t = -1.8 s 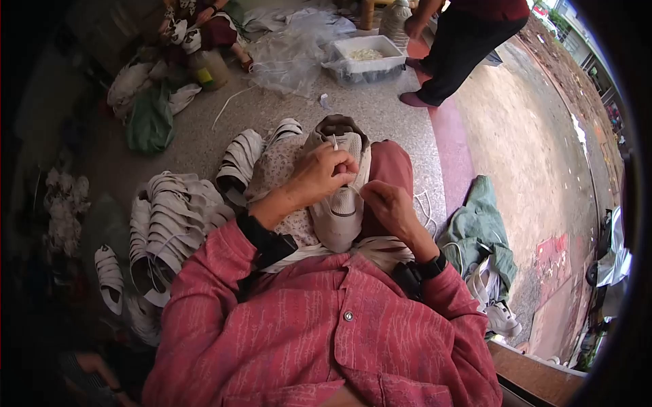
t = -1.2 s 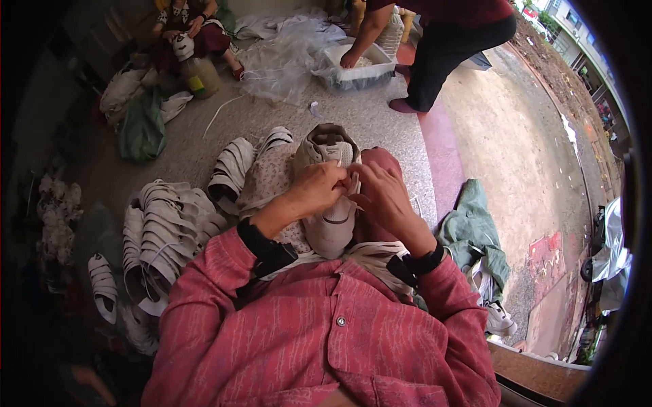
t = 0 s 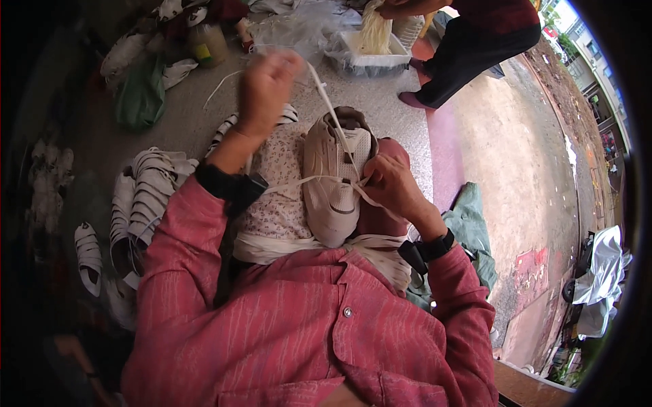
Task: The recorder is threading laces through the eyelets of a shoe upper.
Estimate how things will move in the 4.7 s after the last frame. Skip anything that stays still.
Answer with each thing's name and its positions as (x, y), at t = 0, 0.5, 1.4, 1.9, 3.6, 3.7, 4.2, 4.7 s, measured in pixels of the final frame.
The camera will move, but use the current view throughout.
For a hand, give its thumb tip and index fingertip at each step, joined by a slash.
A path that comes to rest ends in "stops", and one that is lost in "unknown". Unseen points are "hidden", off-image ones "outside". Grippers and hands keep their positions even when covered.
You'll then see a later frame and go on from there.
flat cream shoelace: (344, 168) (328, 172) (364, 180) (356, 180) (341, 188) (344, 184) (357, 170) (350, 175)
left hand: (298, 66)/(296, 65) (305, 165)/(319, 140) (322, 188)/(324, 186) (322, 179)/(319, 183) (333, 182)/(333, 172) (337, 178)/(335, 167) (366, 157)/(369, 131) (346, 133)/(358, 140)
right hand: (365, 189)/(370, 177) (349, 182)/(348, 168) (467, 171)/(463, 159) (394, 167)/(390, 162) (345, 183)/(343, 182) (346, 178)/(345, 178) (399, 116)/(396, 116) (356, 121)/(354, 120)

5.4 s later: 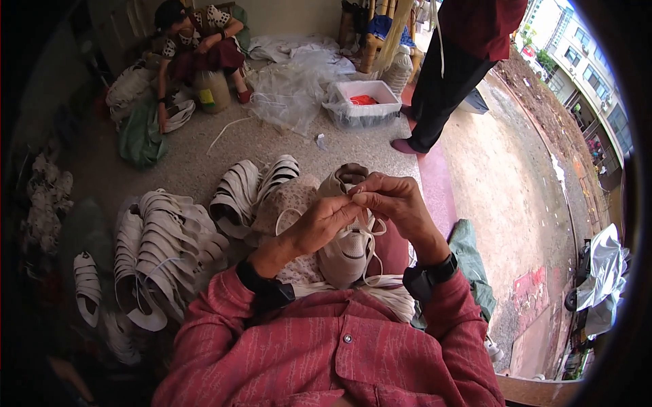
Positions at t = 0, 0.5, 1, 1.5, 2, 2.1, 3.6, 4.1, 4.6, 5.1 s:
flat cream shoelace: (364, 222) (369, 220) (377, 222) (438, 161) (458, 141) (464, 162) hidden (480, 185) (351, 221) (354, 224)
left hand: (358, 203)/(365, 219) (355, 229)/(358, 216) (356, 285)/(373, 259) (353, 283)/(367, 259) (357, 197)/(366, 186) (355, 200)/(366, 189) (366, 282)/(368, 269) (384, 260)/(389, 238) (174, 197)/(188, 198) (331, 210)/(335, 205)
right hand: (359, 197)/(355, 194) (382, 175)/(376, 179) (457, 203)/(456, 202) (509, 194)/(502, 195) (568, 181)/(557, 184) (577, 182)/(565, 185) unknown

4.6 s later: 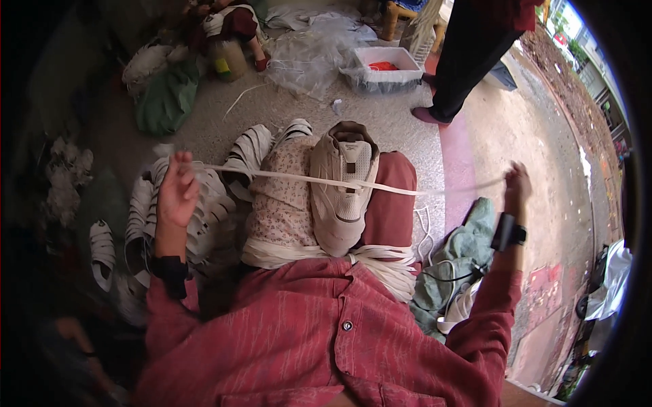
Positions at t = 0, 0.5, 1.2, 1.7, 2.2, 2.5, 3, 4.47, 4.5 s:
flat cream shoelace: (346, 184) (349, 187) (365, 194) (369, 195) (359, 199) (322, 155) (329, 191) (341, 192) (342, 192)
left hand: (170, 161)/(182, 161) (320, 171)/(325, 165) (358, 184)/(360, 182) (360, 187)/(363, 185) (351, 174)/(347, 170) (174, 53)/(173, 54) (294, 201)/(292, 199) (354, 177)/(347, 174) (354, 177)/(347, 175)
right hand: (516, 161)/(515, 160) (376, 191)/(374, 189) (368, 190)/(371, 184) (370, 191)/(376, 173) (366, 199)/(378, 182) (372, 186)/(383, 176) (373, 185)/(375, 174) (371, 197)/(374, 193) (371, 196)/(374, 191)

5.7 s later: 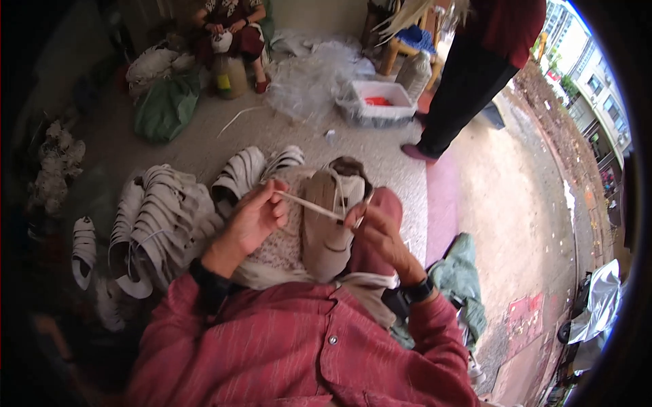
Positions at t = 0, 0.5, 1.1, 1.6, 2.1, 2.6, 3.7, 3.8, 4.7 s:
flat cream shoelace: (324, 211) (291, 206) (289, 222) (331, 217) (333, 219) (333, 224) (357, 217) (358, 216) (385, 214)
left hand: (266, 182)/(281, 186) (109, 147)/(119, 134) (203, 171)/(212, 161) (327, 214)/(319, 217) (330, 212)/(324, 215) (330, 213)/(337, 201) (333, 225)/(329, 216) (331, 229)/(328, 219) (357, 226)/(362, 215)
right hand: (357, 232)/(352, 223) (491, 260)/(486, 259) (356, 220)/(355, 214) (339, 221)/(344, 210) (338, 222)/(338, 217) (347, 211)/(343, 205) (431, 159)/(426, 157) (463, 162)/(459, 159) (510, 203)/(507, 200)

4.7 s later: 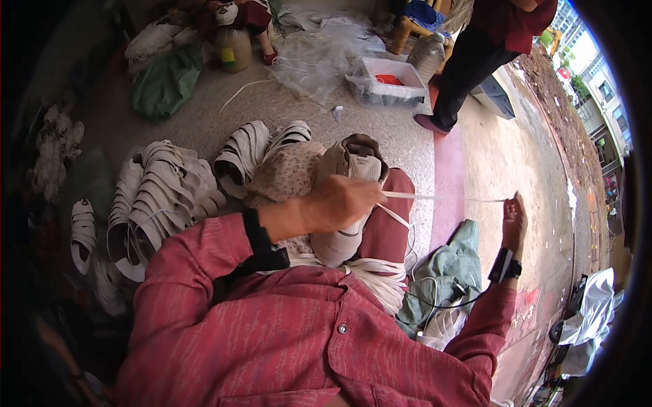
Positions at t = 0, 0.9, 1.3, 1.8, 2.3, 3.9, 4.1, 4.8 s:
flat cream shoelace: (397, 197) (348, 190) (365, 193) (385, 195) (384, 196) (341, 167) (315, 156) (349, 194)
left hand: (370, 209)/(376, 199) (206, 152)/(216, 153) (345, 190)/(352, 178) (354, 198)/(353, 187) (373, 188)/(371, 183) (247, 62)/(244, 62) (194, 50)/(192, 52) (338, 206)/(327, 201)
right hand: (520, 199)/(517, 195) (471, 200)/(466, 196) (397, 190)/(390, 196) (445, 179)/(433, 180) (431, 196)/(431, 194) (378, 191)/(379, 177) (376, 189)/(375, 176) (375, 197)/(376, 198)

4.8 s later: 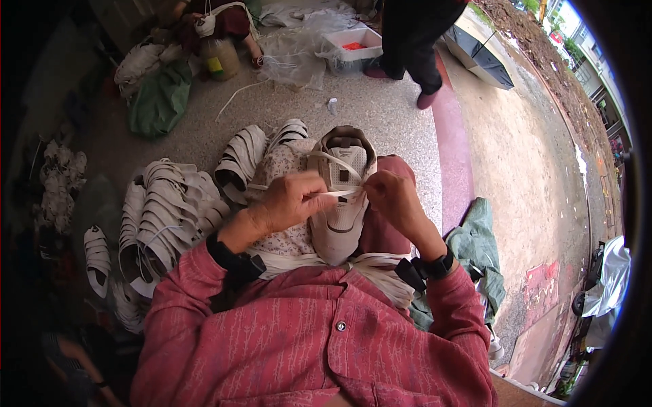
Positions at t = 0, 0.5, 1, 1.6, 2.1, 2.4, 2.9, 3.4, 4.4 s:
flat cream shoelace: (341, 189) (344, 190) (344, 191) (343, 191) (343, 186) (341, 189) (336, 189) (350, 189) (250, 158)
left hand: (330, 204)/(320, 199) (354, 180)/(345, 173) (353, 171)/(336, 174) (358, 176)/(339, 174) (348, 139)/(347, 151) (357, 147)/(355, 160) (354, 155)/(357, 148) (323, 221)/(315, 221) (78, 129)/(85, 117)
right hand: (369, 188)/(371, 189) (381, 186)/(377, 192) (383, 189)/(378, 191) (368, 187)/(370, 184) (379, 182)/(371, 190) (359, 160)/(361, 154) (360, 162)/(360, 158) (446, 159)/(433, 156) (361, 190)/(358, 184)

